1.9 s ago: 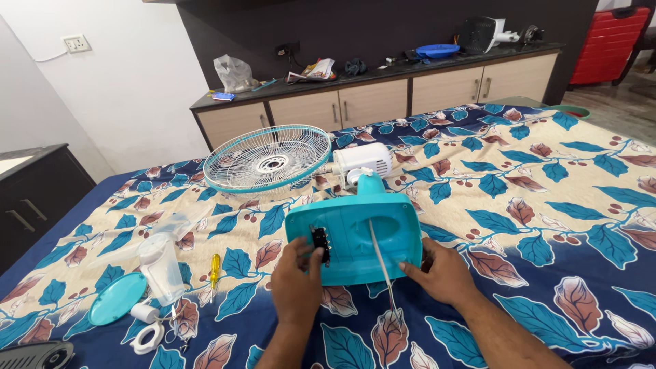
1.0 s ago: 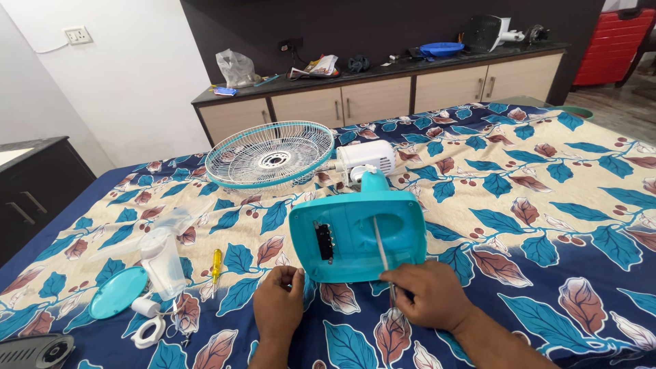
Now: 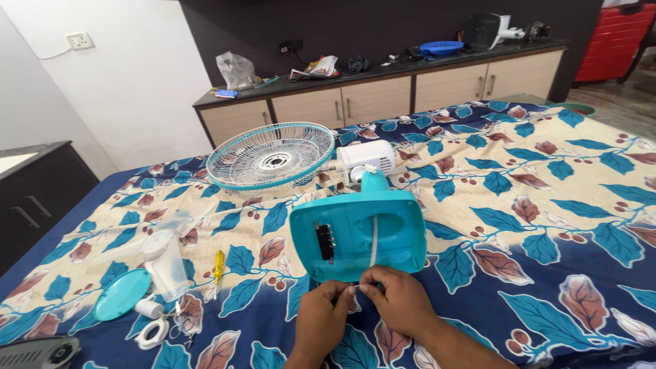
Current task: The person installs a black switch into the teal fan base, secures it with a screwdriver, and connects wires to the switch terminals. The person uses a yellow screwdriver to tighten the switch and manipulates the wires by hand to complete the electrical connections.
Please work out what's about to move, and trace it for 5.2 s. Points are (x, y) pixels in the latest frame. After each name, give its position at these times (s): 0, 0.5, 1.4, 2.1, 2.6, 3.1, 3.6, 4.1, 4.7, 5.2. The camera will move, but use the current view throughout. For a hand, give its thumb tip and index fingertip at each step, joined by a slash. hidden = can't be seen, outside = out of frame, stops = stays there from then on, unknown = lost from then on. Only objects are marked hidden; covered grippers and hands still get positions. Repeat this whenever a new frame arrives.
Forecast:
white fan cable with thin wire ends: (372, 262) (384, 256) (379, 265) stops
left hand: (350, 289)/(350, 294) (333, 276)/(333, 292) (338, 282)/(339, 289) (340, 282)/(341, 286) (353, 299)/(352, 296) (344, 290)/(348, 292) (350, 294)/(349, 288) (340, 285)/(339, 290) (337, 285)/(336, 276) (346, 287)/(342, 283)
right hand: (362, 289)/(366, 285) (374, 276)/(378, 279) (360, 290)/(361, 282) (364, 281)/(366, 284) (364, 280)/(364, 278) (364, 291)/(360, 279) (363, 290)/(362, 285) (358, 290)/(358, 286) (364, 279)/(367, 286) (360, 284)/(364, 289)

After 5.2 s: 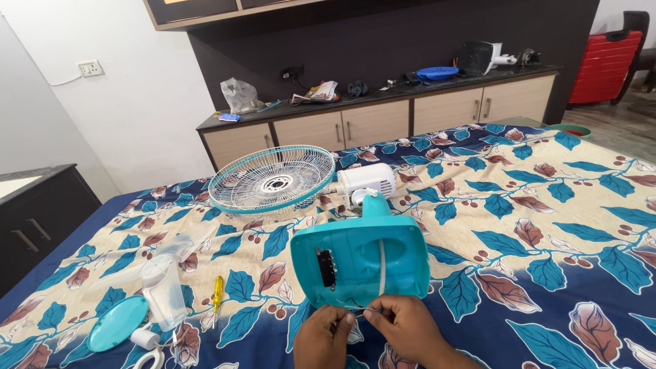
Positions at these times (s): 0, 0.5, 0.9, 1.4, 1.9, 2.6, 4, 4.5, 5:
white fan cable with thin wire ends: (382, 288) (377, 290) (386, 286) (384, 288) (383, 287) (382, 288) (385, 286) (390, 277) (394, 276)
small metal blade tool: (174, 339) (174, 339) (174, 339) (174, 339) (174, 339) (173, 341) (305, 315) (344, 319) (324, 319)
left hand: (352, 316)/(348, 312) (344, 311)/(338, 319) (340, 311)/(337, 313) (350, 316)/(347, 315) (302, 309)/(296, 321) (180, 353)/(172, 360) (310, 325)/(298, 333) (347, 333)/(323, 343) (330, 339)/(330, 335)
right hand: (366, 313)/(369, 318) (365, 319)/(366, 316) (370, 310)/(373, 314) (367, 312)/(371, 314) (366, 314)/(371, 314) (365, 317)/(371, 315) (369, 312)/(374, 319) (374, 296)/(378, 306) (377, 295)/(380, 305)

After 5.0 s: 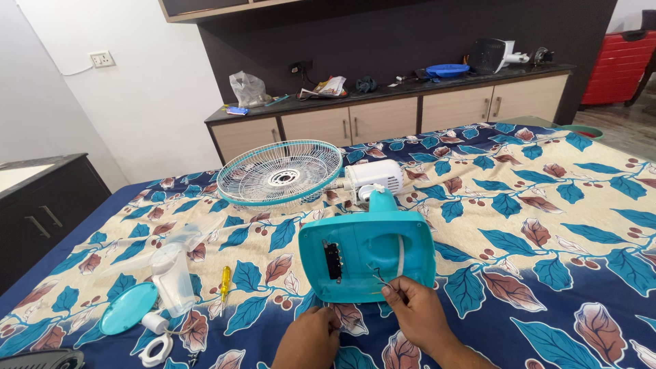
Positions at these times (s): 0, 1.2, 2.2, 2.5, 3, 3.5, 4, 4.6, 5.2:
white fan cable with thin wire ends: (401, 271) (398, 271) (403, 274) (402, 276) (402, 276) (399, 277) (399, 276) (394, 283) (395, 280)
small metal blade tool: (330, 311) (344, 315) (335, 304) (340, 307) (359, 316) (362, 317) (360, 314) hidden hidden
left hand: (335, 331)/(335, 327) (329, 329)/(325, 324) (333, 317)/(338, 327) (337, 318)/(346, 335) (365, 336)/(362, 342) (371, 336)/(366, 346) (367, 334)/(362, 351) (256, 321)/(248, 319) (346, 317)/(336, 303)
right hand: (383, 289)/(385, 299) (381, 292)/(383, 299) (385, 291)/(391, 290) (383, 293)/(390, 291) (385, 292)/(390, 295) (382, 297)/(384, 294) (382, 297)/(384, 296) (374, 309)/(377, 304) (374, 303)/(377, 303)

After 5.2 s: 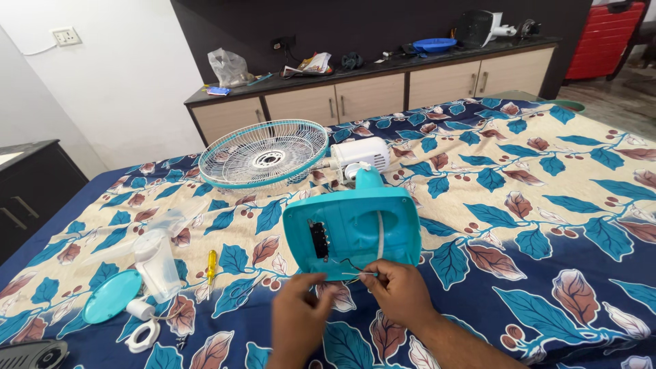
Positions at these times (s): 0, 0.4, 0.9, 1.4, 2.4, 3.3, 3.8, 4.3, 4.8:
white fan cable with thin wire ends: (380, 253) (379, 254) (373, 259) (375, 259) (372, 260) (366, 264) (379, 254) stops
left hand: (332, 290)/(322, 277) (346, 284)/(345, 283) (340, 278)/(339, 289) (344, 282)/(343, 276) (351, 289)/(347, 284) (340, 279)/(338, 291) (334, 279)/(323, 266) (326, 275)/(326, 282) (318, 273)/(324, 294)
right hand: (360, 275)/(364, 275) (362, 278)/(365, 276) (360, 286)/(359, 275) (363, 288)/(362, 277) (362, 289)/(360, 280) (360, 294)/(355, 282) (363, 279)/(363, 276) stops

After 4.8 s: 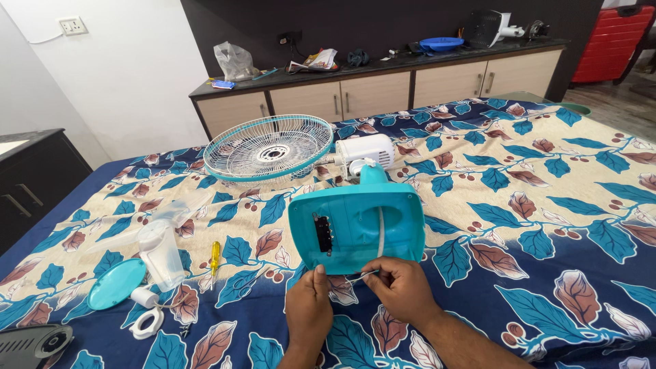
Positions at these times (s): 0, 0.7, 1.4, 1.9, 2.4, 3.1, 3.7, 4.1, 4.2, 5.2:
white fan cable with thin wire ends: (380, 251) (377, 254) (373, 256) (382, 248) (379, 247) (373, 232) (376, 240) stops
left hand: (320, 269)/(326, 289) (345, 278)/(342, 283) (339, 274)/(338, 287) (334, 281)/(332, 258) (344, 276)/(343, 276) (346, 280)/(343, 281) (337, 275)/(334, 269) (335, 274)/(334, 280) (335, 272)/(334, 281) (332, 269)/(332, 284)
right hand: (364, 277)/(365, 274) (364, 281)/(364, 275) (355, 289)/(357, 282) (363, 274)/(365, 262) (359, 279)/(362, 276) (348, 263)/(348, 260) (351, 272)/(352, 270) (346, 281)/(346, 276) (346, 282)/(345, 277) (344, 286)/(345, 282)

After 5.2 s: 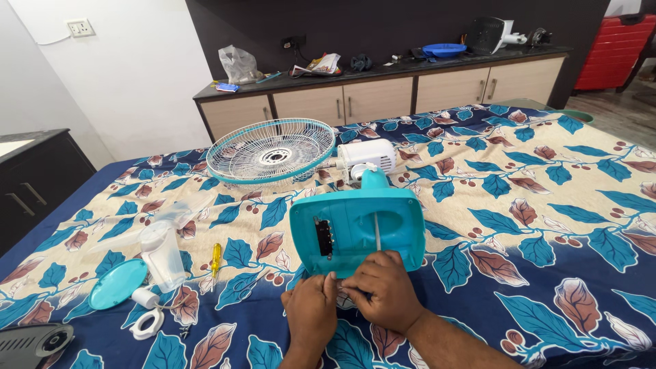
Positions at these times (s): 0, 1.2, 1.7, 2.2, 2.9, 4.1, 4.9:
white fan cable with thin wire ends: (378, 245) (377, 247) (378, 246) (377, 246) (378, 224) stops
left hand: (333, 275)/(332, 290) (332, 276)/(329, 292) (338, 278)/(335, 284) (332, 274)/(328, 292) (319, 259)/(307, 253) (324, 263)/(322, 252) (325, 263)/(321, 251)
right hand: (344, 292)/(346, 288) (349, 295)/(346, 292) (348, 289)/(350, 284) (348, 293)/(348, 289) (345, 256)/(344, 250) (339, 257)/(345, 262) (340, 258)/(345, 265)

